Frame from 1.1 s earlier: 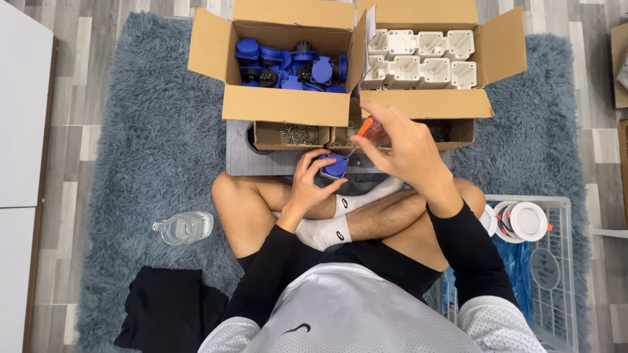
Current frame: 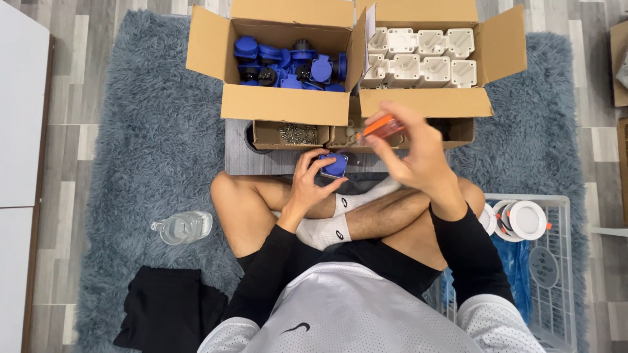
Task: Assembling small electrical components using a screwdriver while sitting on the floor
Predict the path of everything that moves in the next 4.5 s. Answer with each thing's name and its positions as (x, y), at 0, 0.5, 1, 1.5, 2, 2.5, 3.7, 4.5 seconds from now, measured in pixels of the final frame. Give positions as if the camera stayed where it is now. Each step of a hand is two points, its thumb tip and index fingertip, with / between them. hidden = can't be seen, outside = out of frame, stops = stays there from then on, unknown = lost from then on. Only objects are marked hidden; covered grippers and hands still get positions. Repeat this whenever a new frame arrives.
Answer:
orange-handled screwdriver: (377, 127) (349, 133) (351, 132) (380, 134) (384, 137) (386, 136) (388, 139) (341, 168)
left hand: (345, 178)/(336, 159) (345, 177)/(337, 159) (346, 178)/(338, 159) (308, 146)/(300, 131) (302, 143)/(304, 138) (295, 139)/(299, 133) (299, 147)/(304, 146) (340, 186)/(337, 161)
right hand: (364, 140)/(377, 102) (344, 139)/(357, 121) (348, 136)/(360, 120) (391, 136)/(411, 121) (398, 138)/(420, 122) (401, 137)/(424, 123) (406, 140)/(427, 121) (335, 179)/(336, 148)

